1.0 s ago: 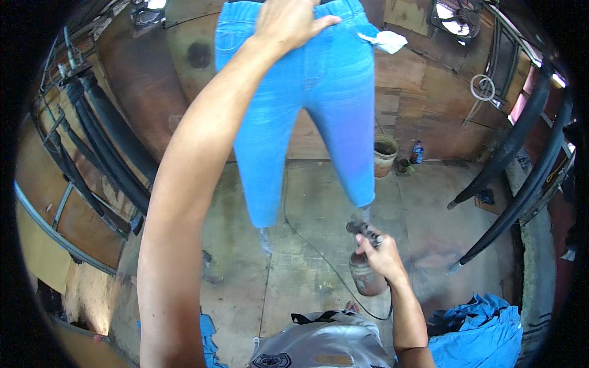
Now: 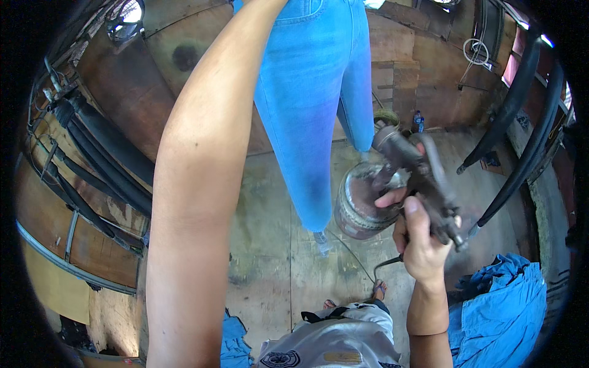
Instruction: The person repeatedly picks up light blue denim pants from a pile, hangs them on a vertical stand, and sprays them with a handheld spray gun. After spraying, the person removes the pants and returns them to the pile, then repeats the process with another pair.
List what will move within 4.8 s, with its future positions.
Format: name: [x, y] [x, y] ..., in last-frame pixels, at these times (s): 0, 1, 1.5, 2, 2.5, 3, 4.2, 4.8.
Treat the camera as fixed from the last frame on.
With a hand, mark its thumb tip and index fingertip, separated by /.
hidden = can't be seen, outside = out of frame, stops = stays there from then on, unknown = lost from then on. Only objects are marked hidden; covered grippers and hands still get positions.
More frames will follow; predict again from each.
light blue denim pants: [313, 87] [304, 75] [298, 86] [306, 70] [303, 67] [302, 72] [305, 80] [299, 79]
metal spray gun with canister: [391, 184] [408, 227] [421, 165] [424, 174] [432, 149] [423, 122] [389, 175] [385, 182]
right hand: [401, 199]/[403, 166] [421, 210]/[414, 198] [457, 144]/[445, 126] [448, 129]/[437, 128] [471, 116]/[456, 116] [470, 114]/[452, 87] [409, 154]/[403, 134] [397, 153]/[390, 138]

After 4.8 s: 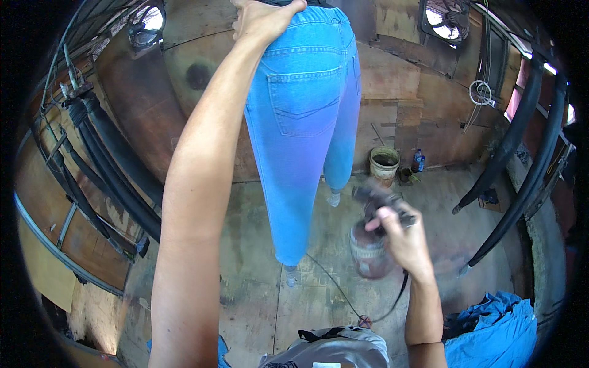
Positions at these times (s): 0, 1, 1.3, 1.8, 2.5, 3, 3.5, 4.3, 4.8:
light blue denim pants: [302, 120] [316, 114] [309, 113] [309, 113] [309, 113] [309, 113] [309, 113] [306, 110] [308, 124]
metal spray gun with canister: [375, 225] [377, 282] [414, 264] [441, 183] [450, 170] [465, 153] [465, 153] hidden hidden
left hand: [299, 4]/[227, 2] outside outside [454, 102]/[453, 119] [394, 235]/[388, 229] outside [307, 307]/[307, 306] [270, 238]/[279, 247] [271, 244]/[275, 252]
right hand: [379, 207]/[376, 190] [382, 267]/[382, 265] [429, 239]/[428, 231] [477, 154]/[463, 147] [460, 174]/[461, 167] [392, 332]/[395, 333] [379, 307]/[377, 303] [365, 194]/[360, 200] [369, 210]/[365, 215]

